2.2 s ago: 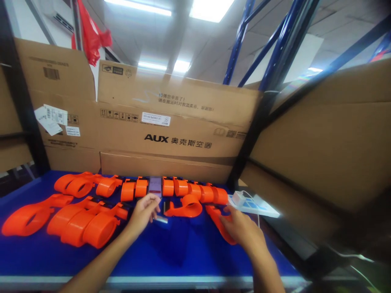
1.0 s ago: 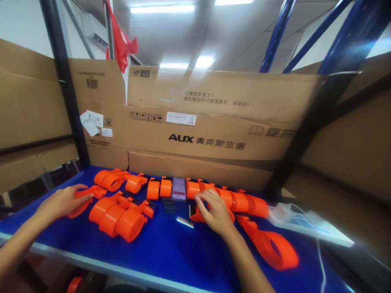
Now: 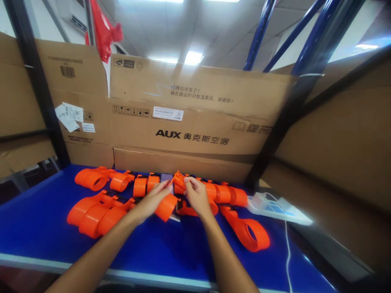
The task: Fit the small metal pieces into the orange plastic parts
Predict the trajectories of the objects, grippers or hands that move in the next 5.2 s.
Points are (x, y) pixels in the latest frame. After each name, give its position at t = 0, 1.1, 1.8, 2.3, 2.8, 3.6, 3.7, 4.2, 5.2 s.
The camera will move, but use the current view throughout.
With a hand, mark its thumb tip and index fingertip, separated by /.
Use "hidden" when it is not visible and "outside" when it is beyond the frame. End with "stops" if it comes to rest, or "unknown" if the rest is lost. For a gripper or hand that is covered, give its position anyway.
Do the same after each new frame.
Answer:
orange tape dispenser body: (167, 203) (155, 203) (156, 204) (154, 203) (154, 204) (160, 214) (161, 215) stops
small metal blade: hidden hidden hidden hidden (174, 210) (181, 188) stops
left hand: (172, 186)/(174, 182) (158, 183)/(157, 186) (159, 184)/(157, 187) (157, 183)/(155, 186) (158, 183)/(156, 186) (164, 185)/(164, 192) stops
right hand: (184, 177)/(181, 182) (173, 221)/(173, 223) (175, 215)/(175, 217) (173, 220)/(171, 221) (173, 209)/(172, 212) (187, 187)/(188, 185) (189, 187)/(191, 182) (190, 186)/(190, 183) (188, 188)/(187, 184)

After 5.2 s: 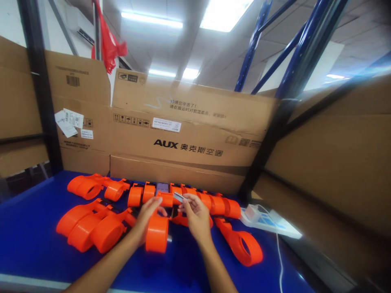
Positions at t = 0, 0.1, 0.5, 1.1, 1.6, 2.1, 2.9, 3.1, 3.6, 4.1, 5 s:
orange tape dispenser body: (158, 229) (158, 229) (157, 229) (162, 232) (162, 233) (146, 214) (155, 224) (162, 234) (162, 238) stops
small metal blade: (178, 197) (178, 198) (179, 199) (176, 196) (169, 195) (149, 182) (160, 188) (166, 195) (166, 197) stops
black plastic clip: hidden hidden hidden hidden hidden hidden (174, 198) (170, 199) (168, 202) stops
left hand: (162, 197)/(162, 205) (163, 197)/(162, 204) (164, 199)/(164, 206) (166, 201)/(166, 203) (167, 203)/(168, 210) (147, 188)/(146, 199) (158, 194)/(156, 196) (167, 204)/(165, 200) (167, 212)/(168, 201) (170, 209)/(168, 203) (169, 209)/(167, 204)
right hand: (184, 199)/(183, 195) (183, 199)/(183, 195) (185, 199)/(183, 196) (184, 198)/(182, 196) (177, 203)/(173, 196) (165, 214)/(159, 203) (176, 204)/(174, 194) (177, 204)/(173, 195) (175, 206)/(170, 197) (185, 206)/(180, 200) (208, 247)/(212, 247)

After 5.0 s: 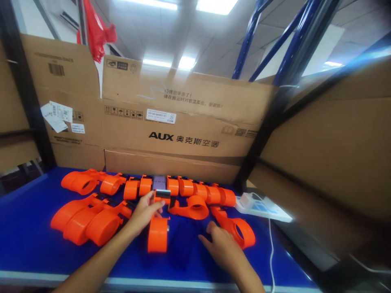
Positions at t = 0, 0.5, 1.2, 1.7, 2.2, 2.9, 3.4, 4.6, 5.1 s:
orange tape dispenser body: (158, 230) (159, 228) (158, 225) (158, 226) (158, 226) (157, 226) (155, 237) (148, 222) (137, 210)
translucent blue plastic flap: hidden (197, 210) (173, 190) (170, 200) (166, 200) (165, 202) (170, 200) (143, 187) hidden
left hand: (166, 200)/(164, 196) (165, 197)/(163, 194) (162, 193)/(161, 191) (163, 195)/(162, 191) (163, 195)/(162, 192) (163, 194)/(162, 192) (166, 202)/(167, 188) (145, 183)/(154, 179) (125, 181)/(136, 181)
right hand: (204, 234)/(207, 233) (194, 211)/(193, 204) (172, 190)/(173, 189) (170, 197)/(172, 203) (168, 198)/(170, 202) (168, 200)/(168, 197) (175, 192)/(169, 184) (167, 195)/(165, 200) (151, 216)/(147, 207)

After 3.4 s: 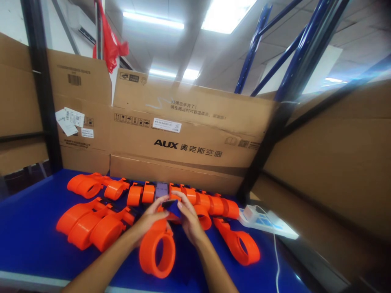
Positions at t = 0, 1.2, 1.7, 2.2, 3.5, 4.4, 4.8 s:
orange tape dispenser body: (158, 247) (151, 230) (140, 217) (147, 227) (164, 227) (173, 221) (172, 220)
translucent blue plastic flap: (173, 208) (147, 194) hidden hidden (161, 197) (170, 202) (173, 203)
left hand: (170, 211)/(170, 196) (149, 190)/(157, 187) (130, 187)/(141, 187) (141, 188)/(155, 190) (156, 195)/(158, 189) (163, 203)/(159, 189) (163, 204)/(158, 187)
right hand: (179, 200)/(173, 192) (170, 203)/(168, 208) (154, 224)/(150, 214) (146, 233)/(149, 232) (170, 204)/(169, 196) (174, 209)/(173, 197) (173, 209)/(173, 195)

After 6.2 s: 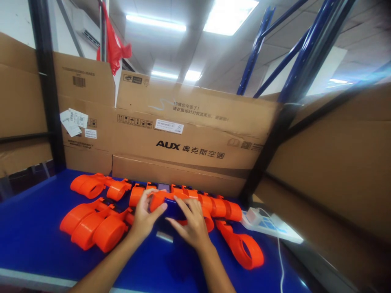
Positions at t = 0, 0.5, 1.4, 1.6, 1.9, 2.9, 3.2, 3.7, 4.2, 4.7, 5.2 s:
orange tape dispenser body: (165, 203) (179, 207) (135, 239) (135, 234) (134, 236) (134, 236) (134, 236) (134, 236) (126, 241) (110, 232) (107, 229)
orange tape dispenser body: (92, 188) (92, 188) (92, 188) (92, 188) (92, 188) (98, 187) (107, 173) (181, 219) (181, 220) (178, 222) (169, 238)
orange tape dispenser body: (111, 233) (111, 233) (111, 233) (111, 233) (111, 233) (111, 233) (111, 233) (111, 233) (99, 228) (91, 225) (88, 223)
orange tape dispenser body: (87, 230) (87, 230) (87, 230) (87, 230) (87, 230) (87, 230) (87, 230) (87, 230) (86, 223) (72, 217) (69, 220)
orange tape dispenser body: (74, 219) (74, 219) (74, 219) (74, 219) (74, 219) (74, 219) (74, 219) (74, 219) (74, 217) (60, 212) (57, 211)
translucent blue plastic flap: (174, 209) (192, 193) hidden hidden hidden hidden hidden hidden hidden hidden hidden
left hand: (165, 203)/(158, 190) (177, 227)/(176, 201) (134, 251)/(130, 227) (133, 246)/(133, 216) (116, 197)/(115, 185) (106, 183)/(100, 177) (116, 171)/(108, 167) (183, 229)/(185, 211) (123, 260)/(136, 231) (113, 240)/(121, 219) (148, 223)/(155, 206)

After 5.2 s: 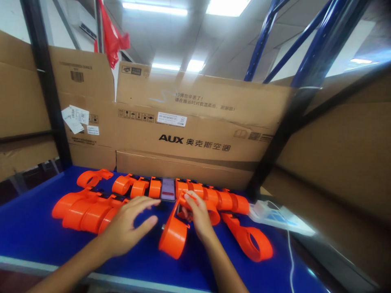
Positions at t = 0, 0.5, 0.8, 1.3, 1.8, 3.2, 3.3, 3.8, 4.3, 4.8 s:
orange tape dispenser body: (174, 234) (165, 220) (159, 212) (162, 217) (165, 218) (159, 213) (157, 214) (154, 214) (158, 219) (159, 221)
orange tape dispenser body: (212, 215) (212, 215) (194, 213) stops
left hand: (153, 217)/(159, 200) (171, 193)/(170, 192) (160, 187)/(158, 191) (164, 190)/(162, 192) (165, 191)/(161, 193) (161, 186)/(158, 189) (162, 187)/(159, 189) (162, 188)/(160, 189) (166, 190)/(164, 190) (166, 191)/(165, 190)
right hand: (185, 194)/(183, 198) (193, 194)/(194, 190) (196, 200)/(203, 194) (216, 192)/(207, 192) (216, 214)/(211, 210) unknown

